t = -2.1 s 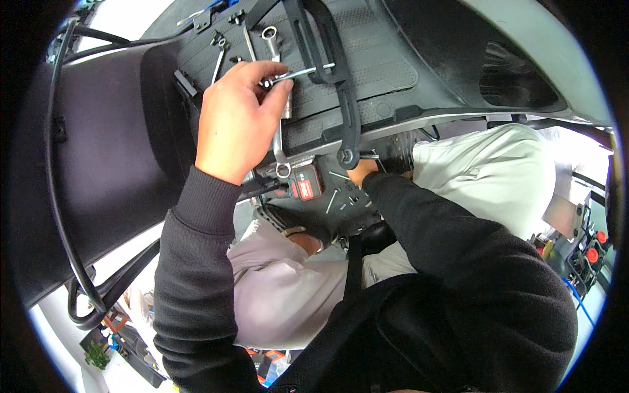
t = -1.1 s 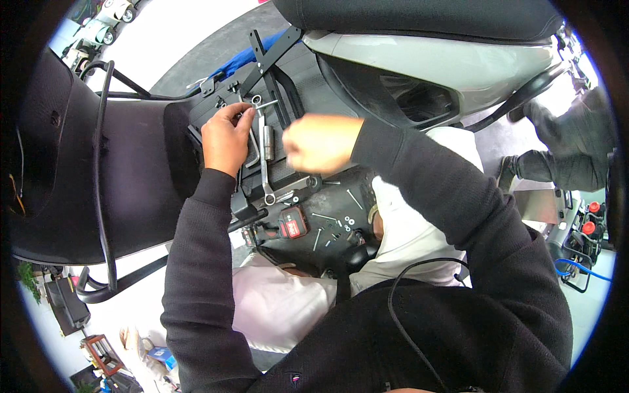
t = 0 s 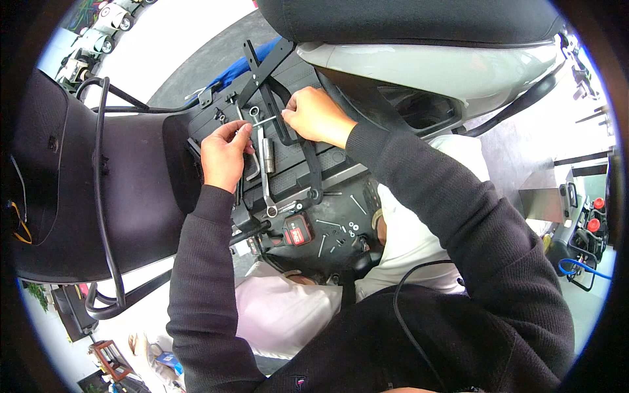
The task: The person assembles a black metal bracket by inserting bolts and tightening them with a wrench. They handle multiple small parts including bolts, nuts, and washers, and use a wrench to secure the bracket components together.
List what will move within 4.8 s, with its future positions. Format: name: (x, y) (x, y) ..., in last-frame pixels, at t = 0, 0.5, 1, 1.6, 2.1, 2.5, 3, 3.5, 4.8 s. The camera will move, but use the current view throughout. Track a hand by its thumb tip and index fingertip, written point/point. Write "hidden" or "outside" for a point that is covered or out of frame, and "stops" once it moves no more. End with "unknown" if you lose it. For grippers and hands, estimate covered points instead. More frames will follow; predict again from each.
long silver bolt: (261, 123) (265, 126) (271, 126) (282, 116) (285, 116) stops
small silver nut: (283, 114) (284, 116) (285, 116) (291, 112) (297, 109) (296, 110) stops
left hand: (248, 127)/(249, 125) (254, 129)/(255, 128) (267, 123)/(272, 124) (271, 121)/(266, 128) (274, 122)/(269, 126) (278, 122)/(273, 125) (280, 121)/(273, 126) (280, 122)/(275, 126) (279, 123)/(278, 128)
right hand: (286, 114)/(294, 112) (288, 115)/(297, 115) (284, 116)/(290, 115) (298, 110)/(299, 111) (303, 107)/(299, 103) (296, 105)/(299, 100) (300, 111)/(300, 104) (302, 117)/(299, 106) (287, 108)/(291, 116)

